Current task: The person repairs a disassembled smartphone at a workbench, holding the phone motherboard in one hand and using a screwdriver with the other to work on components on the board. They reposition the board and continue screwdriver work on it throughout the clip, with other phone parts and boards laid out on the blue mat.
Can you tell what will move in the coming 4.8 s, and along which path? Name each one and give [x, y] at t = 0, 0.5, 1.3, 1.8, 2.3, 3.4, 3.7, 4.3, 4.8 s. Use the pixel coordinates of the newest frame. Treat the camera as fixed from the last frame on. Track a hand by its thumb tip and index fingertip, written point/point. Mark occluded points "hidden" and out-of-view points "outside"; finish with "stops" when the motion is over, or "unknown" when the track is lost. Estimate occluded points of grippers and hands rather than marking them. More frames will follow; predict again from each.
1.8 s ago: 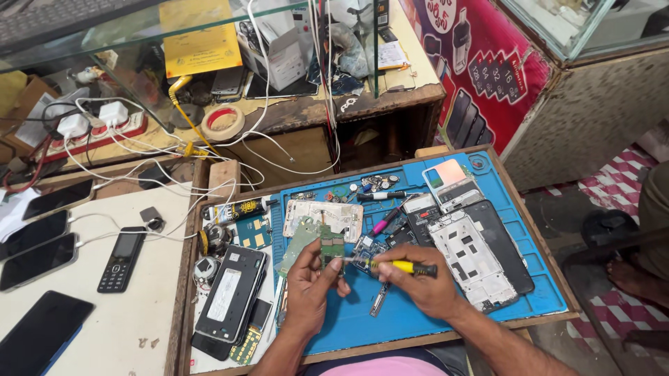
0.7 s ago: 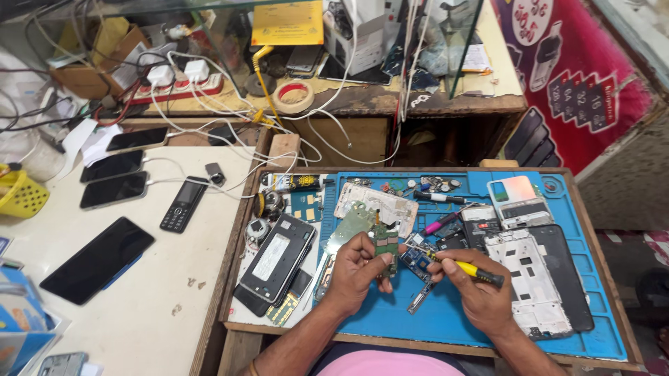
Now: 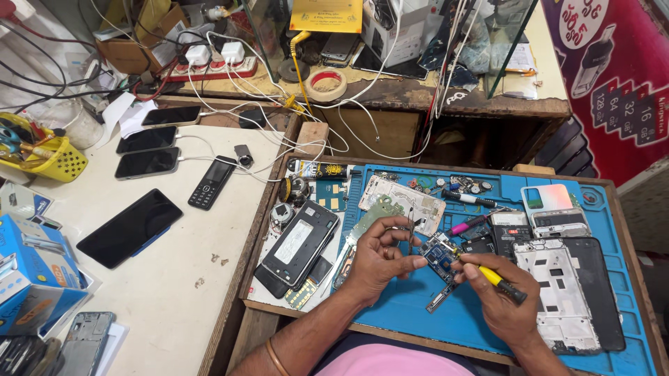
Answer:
green phone motherboard: [411, 236] [410, 227] [452, 240] [467, 242] [483, 233] [481, 227] [481, 224] [483, 225] [476, 228]
yellow and black screwdriver: [486, 274] [494, 274] [519, 286] [543, 285] [556, 278] [570, 284] [570, 289] [573, 290] [578, 286]
left hand: [420, 260]/[408, 227] [421, 244]/[422, 227] [437, 218]/[466, 235] [457, 219]/[485, 242] [486, 238]/[484, 218] [483, 236]/[496, 222] [480, 233]/[495, 220] [481, 228]/[495, 219] [458, 211]/[498, 223]
right hand: [471, 271]/[464, 256] [477, 271]/[470, 257] [502, 287]/[497, 263] [525, 282]/[519, 265] [535, 273]/[532, 256] [548, 282]/[542, 262] [549, 285]/[541, 267] [552, 286]/[546, 270] [557, 280]/[552, 263]

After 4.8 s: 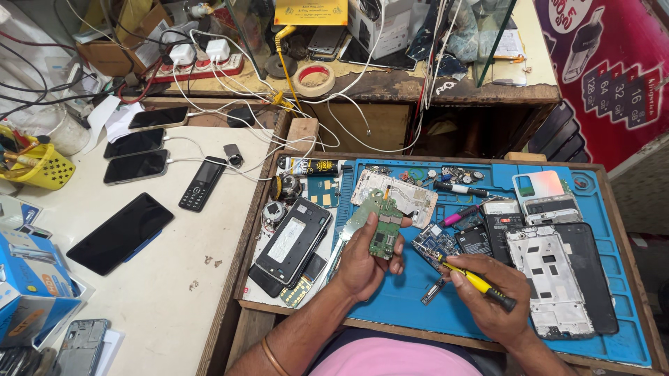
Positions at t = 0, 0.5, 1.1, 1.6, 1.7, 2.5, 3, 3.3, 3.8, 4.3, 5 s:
green phone motherboard: [386, 229] [386, 231] [395, 225] [399, 224] [398, 222] [397, 225] [399, 223] [403, 228] [403, 226] [397, 209] [401, 218]
yellow and black screwdriver: [475, 281] [476, 280] [481, 271] [482, 267] [482, 267] [462, 261] [469, 257] [461, 260] [461, 258] stops
left hand: [367, 213]/[409, 223] [367, 214]/[409, 225] [379, 214]/[410, 218] [385, 221]/[413, 217] [388, 222]/[414, 215] [380, 210]/[419, 225] [383, 210]/[418, 221] [388, 213]/[422, 225] [388, 214]/[422, 225] [385, 208]/[408, 200] [387, 212]/[417, 210]
right hand: [457, 276]/[452, 260] [458, 276]/[453, 259] [464, 268]/[460, 250] [466, 264]/[460, 248] [465, 265]/[460, 249] [447, 258]/[444, 241] [454, 253]/[449, 238] [447, 261]/[444, 240] [445, 259]/[442, 239] [453, 252]/[450, 231] [449, 253]/[446, 234]

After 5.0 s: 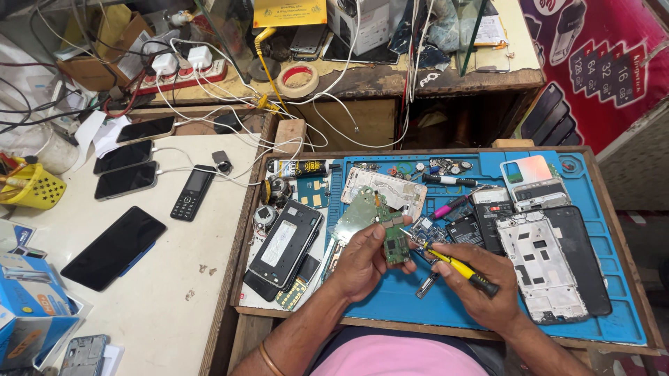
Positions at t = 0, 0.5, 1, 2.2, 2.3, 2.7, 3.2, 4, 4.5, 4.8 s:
left hand: [377, 228]/[408, 222] [374, 224]/[404, 214] [379, 227]/[408, 217] [384, 224]/[409, 213] [387, 225]/[409, 213] [384, 223]/[403, 208] [389, 226]/[411, 214] [382, 221]/[419, 229] [384, 218]/[420, 227] [383, 217]/[417, 223]
right hand: [444, 267]/[439, 247] [447, 262]/[442, 242] [439, 274]/[432, 253] [439, 270]/[435, 251] [439, 272]/[433, 251] [437, 278]/[429, 259] [442, 272]/[434, 252] stops

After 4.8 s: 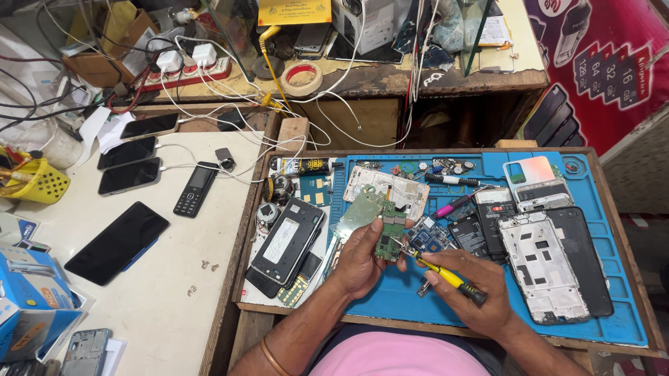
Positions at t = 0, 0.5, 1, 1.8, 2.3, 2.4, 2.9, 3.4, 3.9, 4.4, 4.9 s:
green phone motherboard: [391, 232] [387, 228] [395, 228] [384, 216] [392, 221] [388, 220] [374, 211] [385, 220] [384, 221] [388, 229] [391, 228]
yellow and black screwdriver: [446, 275] [445, 279] [453, 272] [456, 269] [461, 266] [461, 265] [421, 287] [413, 296] [424, 312] [448, 274] [443, 280]
left hand: [374, 220]/[409, 227] [370, 216]/[405, 222] [388, 228]/[407, 215] [373, 215]/[396, 204] [381, 221]/[402, 208] [373, 218]/[401, 207] [353, 205]/[388, 198] [365, 211]/[401, 208] [367, 211]/[403, 212] [371, 214]/[408, 223] [372, 216]/[408, 222]
right hand: [432, 277]/[427, 256] [431, 282]/[424, 263] [438, 275]/[433, 255] [442, 270]/[435, 253] [447, 266]/[441, 248] [446, 266]/[440, 247] [410, 295]/[403, 276] [402, 302]/[391, 287] [411, 317]/[399, 299] [433, 276]/[429, 257] [429, 281]/[424, 260]

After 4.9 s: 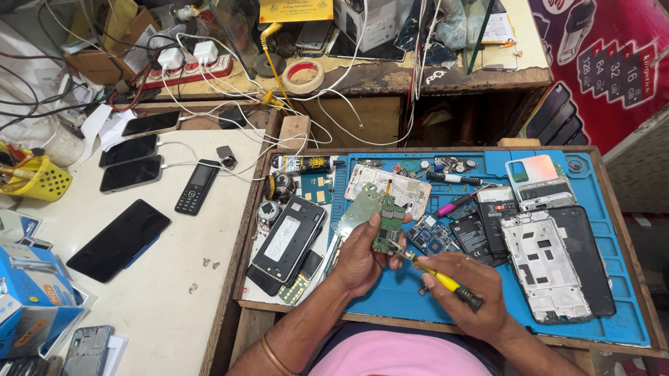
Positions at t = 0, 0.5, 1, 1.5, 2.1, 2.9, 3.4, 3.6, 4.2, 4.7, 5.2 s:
yellow and black screwdriver: [442, 279] [449, 274] [449, 273] [454, 271] [448, 271] [446, 272] [441, 275] [441, 277] [446, 269] [447, 272] [440, 274]
left hand: [371, 215]/[408, 221] [373, 217]/[408, 220] [384, 226]/[412, 222] [391, 230]/[411, 221] [382, 220]/[402, 208] [380, 220]/[408, 218] [383, 222]/[406, 215] [376, 218]/[404, 215] [378, 218]/[412, 222] [378, 217]/[411, 222] [373, 215]/[407, 219]
right hand: [428, 280]/[423, 259] [434, 274]/[428, 255] [436, 275]/[429, 257] [440, 271]/[434, 254] [433, 273]/[428, 254] [431, 276]/[429, 255] [429, 279]/[423, 257] [429, 280]/[423, 259] [431, 274]/[429, 253] [433, 275]/[427, 255] [428, 279]/[423, 258]

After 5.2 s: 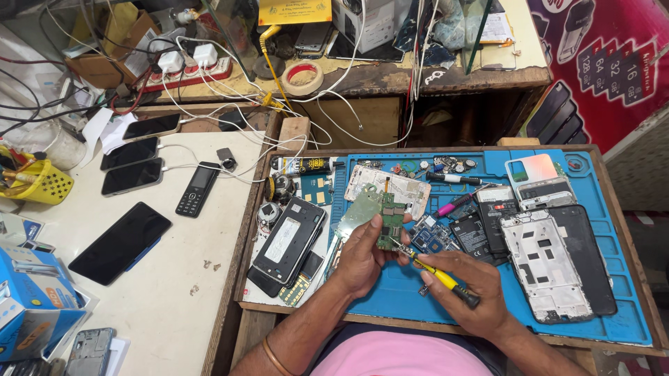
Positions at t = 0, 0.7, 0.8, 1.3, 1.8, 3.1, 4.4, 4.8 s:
yellow and black screwdriver: [440, 275] [449, 273] [453, 270] [461, 262] [447, 269] [448, 276] stops
left hand: [374, 216]/[407, 220] [374, 217]/[411, 225] [375, 219]/[412, 228] [373, 219]/[405, 218] [377, 222]/[405, 215] [389, 228]/[404, 214] [377, 219]/[407, 219] [382, 225]/[414, 229]
right hand: [428, 279]/[423, 258] [436, 276]/[430, 255] [438, 273]/[434, 251] [446, 261]/[442, 242] [431, 272]/[428, 250] [434, 278]/[428, 257] stops

